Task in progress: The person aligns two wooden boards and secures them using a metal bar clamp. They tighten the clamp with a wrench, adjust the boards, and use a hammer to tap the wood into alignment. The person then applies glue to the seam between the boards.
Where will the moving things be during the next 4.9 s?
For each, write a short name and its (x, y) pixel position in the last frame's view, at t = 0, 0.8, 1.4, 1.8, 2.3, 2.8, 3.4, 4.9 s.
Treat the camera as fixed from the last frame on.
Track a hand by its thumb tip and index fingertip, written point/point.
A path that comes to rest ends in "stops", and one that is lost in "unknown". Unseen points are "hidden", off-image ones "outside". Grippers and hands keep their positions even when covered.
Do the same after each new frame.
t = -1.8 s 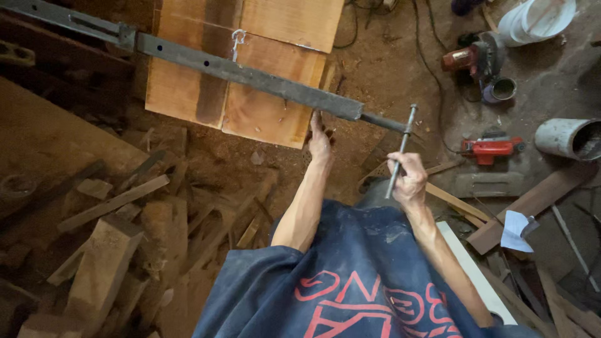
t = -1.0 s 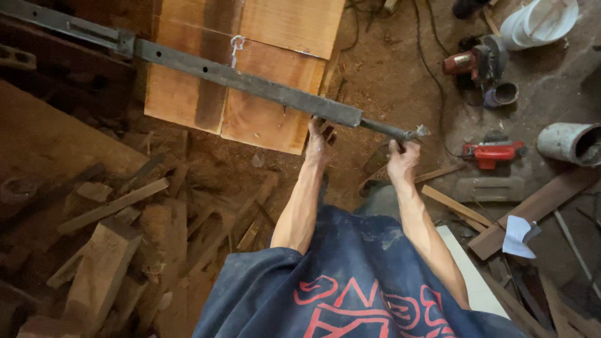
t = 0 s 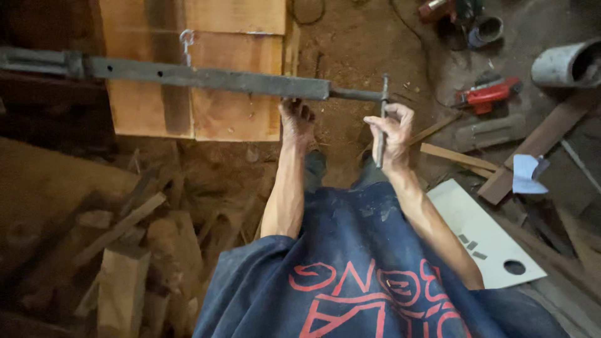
small pale wood strip: (292, 68) (289, 59) (288, 62) (291, 55) (304, 61) (288, 66) (286, 54) (286, 56)
right hand: (370, 125)/(368, 121) (367, 98)/(375, 103) (365, 90)/(376, 97) (367, 94)/(374, 94) (359, 96)/(374, 101) (363, 97)/(380, 102) (360, 95)/(374, 98) (395, 42)/(398, 60)

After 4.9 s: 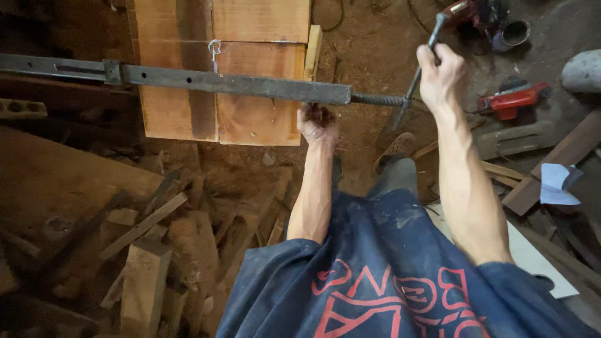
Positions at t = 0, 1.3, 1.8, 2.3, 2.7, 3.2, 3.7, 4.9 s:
long metal bar clamp: (216, 83) (218, 82) (228, 76) (221, 77) (214, 86) (209, 89) (218, 79) (200, 72)
small pale wood strip: (312, 64) (311, 66) (313, 64) (312, 64) (311, 60) (311, 61) (316, 51) (302, 49)
left hand: (305, 105)/(309, 106) (301, 104)/(305, 112) (303, 104)/(306, 104) (296, 97)/(305, 92) (300, 94)/(306, 93) (297, 96)/(306, 96) (307, 90)/(315, 86) (360, 93)/(359, 78)
right hand: (422, 49)/(425, 65) (424, 124)/(421, 133) (449, 13)/(450, 3) (421, 18)/(427, 17) (395, 32)/(404, 23) (381, 79)/(377, 90) (408, 114)/(389, 131) (431, 66)/(424, 64)

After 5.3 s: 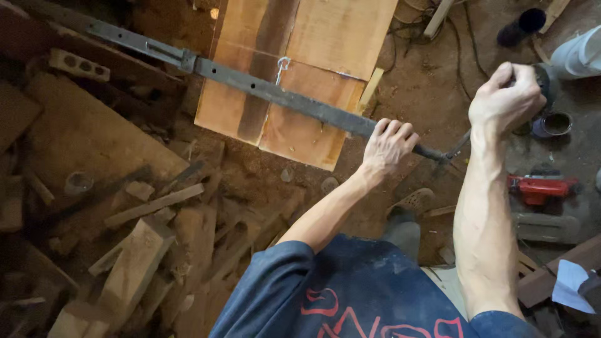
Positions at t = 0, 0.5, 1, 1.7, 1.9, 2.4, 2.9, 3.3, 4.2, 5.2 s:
long metal bar clamp: (274, 94) (277, 94) (271, 98) (275, 97) (272, 98) (273, 100) (272, 96) (269, 109) (263, 110) (268, 100)
left hand: (406, 145)/(410, 140) (408, 147)/(417, 139) (409, 144)/(410, 141) (415, 144)/(417, 137) (410, 154)/(414, 141) (418, 162)/(418, 139) (423, 141)/(419, 141) (421, 148)/(418, 151) (471, 142)/(458, 126) (469, 133)/(461, 105)
right hand: (508, 71)/(502, 72) (477, 108)/(468, 120) (421, 166)/(428, 162) (435, 175)/(429, 183) (423, 191)/(423, 195) (410, 219)/(408, 228) (442, 218)/(456, 210) (499, 199)/(481, 205) (507, 27)/(497, 48) (414, 164)/(410, 170)

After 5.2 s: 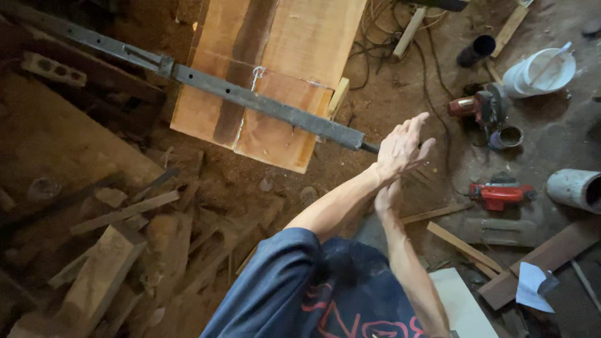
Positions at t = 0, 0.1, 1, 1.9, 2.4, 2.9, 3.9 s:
hatchet with wooden handle: hidden hidden hidden hidden hidden (349, 10) (281, 130)
left hand: (431, 142)/(424, 117) (428, 149)/(432, 124) (430, 151)/(425, 138) (251, 144)/(258, 144) (246, 147)/(249, 149) (251, 148)/(253, 148) (256, 131)/(277, 147)
right hand: (384, 171)/(380, 177) (382, 174)/(378, 179) (386, 207)/(392, 207) (417, 192)/(434, 190) unknown

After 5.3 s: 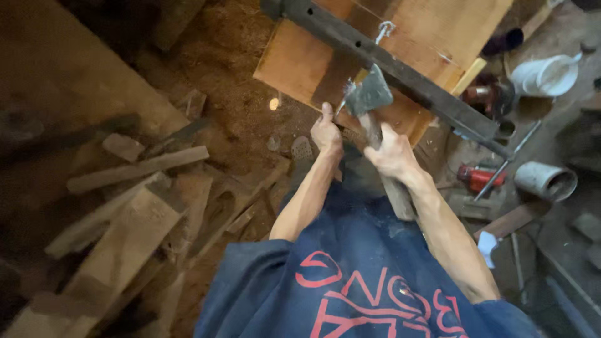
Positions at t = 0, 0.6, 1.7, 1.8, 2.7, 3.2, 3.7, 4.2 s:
hatchet with wooden handle: (377, 139) (395, 242) (350, 246) (350, 245) (375, 146) (513, 93) (397, 119) (424, 121)
left hand: (327, 107)/(335, 120) (325, 116)/(333, 126) (339, 119)/(339, 133) (339, 116)/(341, 130) (323, 120)/(344, 128) (333, 114)/(348, 128) (338, 110)/(347, 121) (335, 114)/(344, 126)
right hand: (368, 152)/(377, 137) (391, 235)/(382, 224) (352, 227)/(347, 229) (349, 226)/(343, 226) (368, 153)/(379, 132) (464, 112)/(474, 105) (392, 132)/(403, 115) (402, 129)/(409, 110)

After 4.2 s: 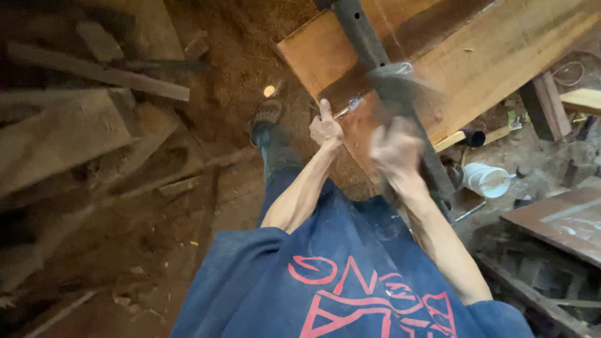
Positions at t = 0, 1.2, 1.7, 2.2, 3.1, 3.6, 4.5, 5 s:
long metal bar clamp: (376, 58) (376, 58) (376, 58) (376, 58) (376, 58) (376, 58) (372, 84) (372, 86)
hatchet with wooden handle: (396, 127) (409, 225) (445, 180) (482, 94) (506, 116) (508, 101) stops
left hand: (323, 102)/(326, 122) (318, 109)/(320, 115) (316, 109)/(320, 117) (316, 103)/(316, 117) (319, 106)/(319, 114) (328, 119)/(321, 119) (365, 161)/(356, 146) (364, 162)/(354, 148)
right hand: (374, 131)/(388, 117) (388, 223)/(394, 215) (421, 182)/(420, 170) (475, 73)/(480, 73) (488, 132)/(516, 115) (470, 157)/(497, 151) (440, 206)/(467, 220) (442, 205)/(469, 219)

